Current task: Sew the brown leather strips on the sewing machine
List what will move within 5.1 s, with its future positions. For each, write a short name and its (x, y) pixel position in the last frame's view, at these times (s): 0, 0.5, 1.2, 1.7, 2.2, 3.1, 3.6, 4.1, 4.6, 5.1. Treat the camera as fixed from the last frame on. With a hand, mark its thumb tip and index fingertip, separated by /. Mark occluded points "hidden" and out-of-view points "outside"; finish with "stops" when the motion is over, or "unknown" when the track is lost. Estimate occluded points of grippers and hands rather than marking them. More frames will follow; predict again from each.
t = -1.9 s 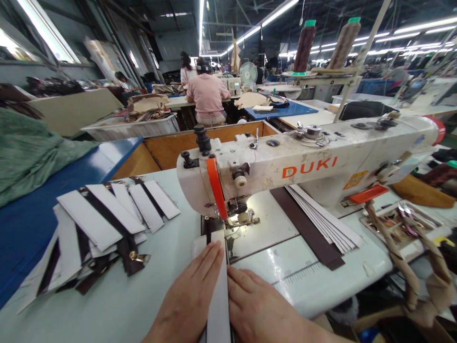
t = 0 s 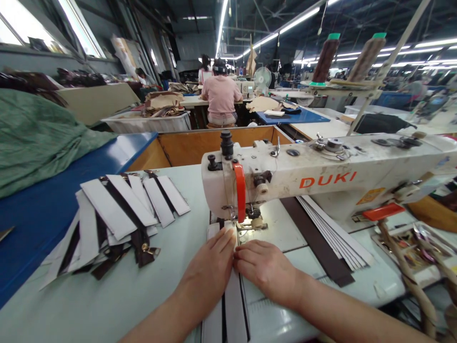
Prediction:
left hand: (228, 253)/(241, 240) (230, 248)/(242, 235) outside/(247, 337) outside outside outside outside outside (235, 263)/(238, 242) (236, 262)/(238, 242)
right hand: (235, 271)/(238, 273) (235, 266)/(238, 268) (271, 342)/(252, 334) outside/(255, 340) outside/(255, 339) outside/(255, 341) outside/(255, 342) outside/(246, 342) outside outside

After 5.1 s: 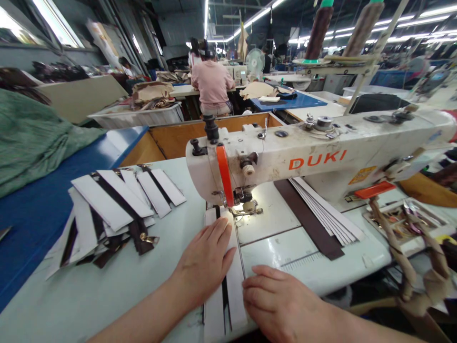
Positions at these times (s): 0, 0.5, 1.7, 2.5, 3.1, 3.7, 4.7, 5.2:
zipper panel with two white-backed strips: (226, 272) (224, 265) (220, 261) (218, 216) (226, 212) (196, 255) (87, 216) (89, 209)
left hand: (232, 244)/(234, 226) (227, 333)/(246, 319) unknown
right hand: (251, 316)/(249, 318) (258, 322)/(245, 315) (253, 316)/(245, 313) (239, 240)/(239, 244) (237, 228)/(235, 229) (222, 286)/(210, 281) unknown

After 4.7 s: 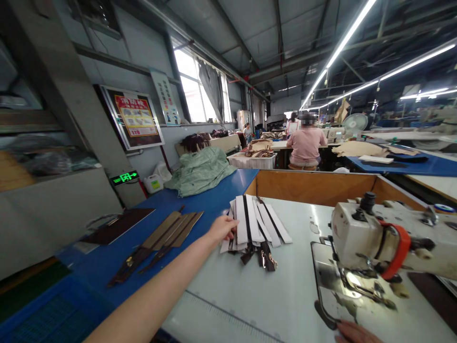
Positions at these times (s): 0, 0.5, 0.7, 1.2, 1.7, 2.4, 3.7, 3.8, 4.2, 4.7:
brown leather zipper panel: (179, 232) (180, 225) (180, 222) (286, 287) (320, 306) (325, 286) (329, 287) (331, 288) (340, 291) (347, 298)
left hand: (238, 222)/(235, 221) (198, 228)/(194, 224) (195, 219)/(191, 215) (280, 285)/(275, 271) (299, 273)/(298, 257) (327, 301)/(330, 280) (325, 320)/(335, 304) (325, 318)/(337, 305) (347, 342)/(358, 319) outside

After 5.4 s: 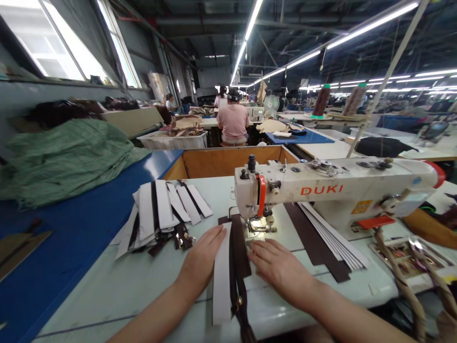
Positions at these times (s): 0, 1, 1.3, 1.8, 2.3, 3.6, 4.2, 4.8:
brown leather zipper panel: (236, 252) (245, 270) (245, 291) (240, 296) (240, 292) (239, 284) (238, 284) (238, 303)
white-backed leather strip: (222, 273) (237, 281) (236, 295) (246, 290) (247, 288) (245, 279) (244, 279) (247, 294)
left hand: (215, 247)/(227, 234) (227, 287)/(239, 272) (226, 283)/(242, 267) (239, 266)/(250, 255) (240, 268)/(249, 255) (239, 266)/(251, 252) (239, 265)/(249, 253) (237, 259)/(249, 252)
right hand: (259, 267)/(249, 256) (245, 295)/(240, 285) (251, 298)/(242, 273) (251, 307)/(238, 281) (251, 306)/(238, 284) (249, 301)/(236, 288) (250, 302)/(237, 288) (254, 294)/(251, 289)

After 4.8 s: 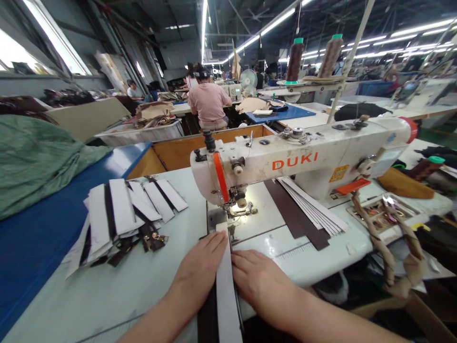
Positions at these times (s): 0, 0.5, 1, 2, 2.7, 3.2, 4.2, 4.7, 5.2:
brown leather zipper panel: (216, 295) (216, 293) (222, 267) (223, 265) (220, 254) stops
white-backed leather strip: (226, 284) (226, 286) (230, 263) (232, 262) (231, 253) stops
left hand: (212, 251)/(227, 240) (217, 251)/(229, 241) (223, 235)/(234, 229) (227, 227)/(233, 220) (232, 312)/(242, 294) (228, 321)/(246, 304) stops
right hand: (232, 283)/(230, 278) (228, 271)/(232, 271) (230, 252)/(235, 253) (229, 245)/(234, 246) (257, 288)/(245, 287) (259, 297)/(249, 296) stops

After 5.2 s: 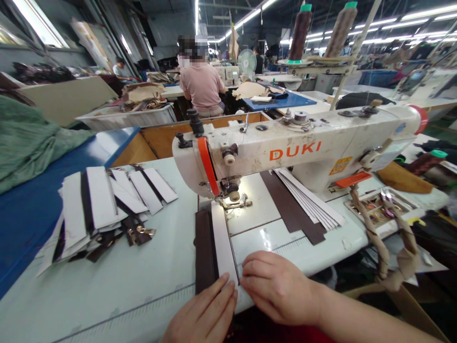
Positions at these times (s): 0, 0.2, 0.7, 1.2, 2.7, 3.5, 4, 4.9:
brown leather zipper panel: (212, 251) (212, 250) (214, 257) (213, 258) (212, 249) (210, 252) (210, 244) (212, 217)
white-backed leather strip: (224, 248) (223, 247) (224, 255) (224, 253) (223, 246) (221, 250) (222, 242) (222, 209)
left hand: (220, 318)/(238, 302) (219, 318)/(238, 304) (223, 245)/(226, 229) (224, 238)/(225, 219) (218, 311)/(236, 294) (218, 309)/(233, 295) unknown
right hand: (250, 295)/(239, 292) (248, 297)/(235, 291) (244, 295)/(241, 296) (241, 294)/(241, 295) (250, 296)/(238, 289) (243, 296)/(237, 296) (240, 285)/(238, 286) (226, 221)/(223, 218)

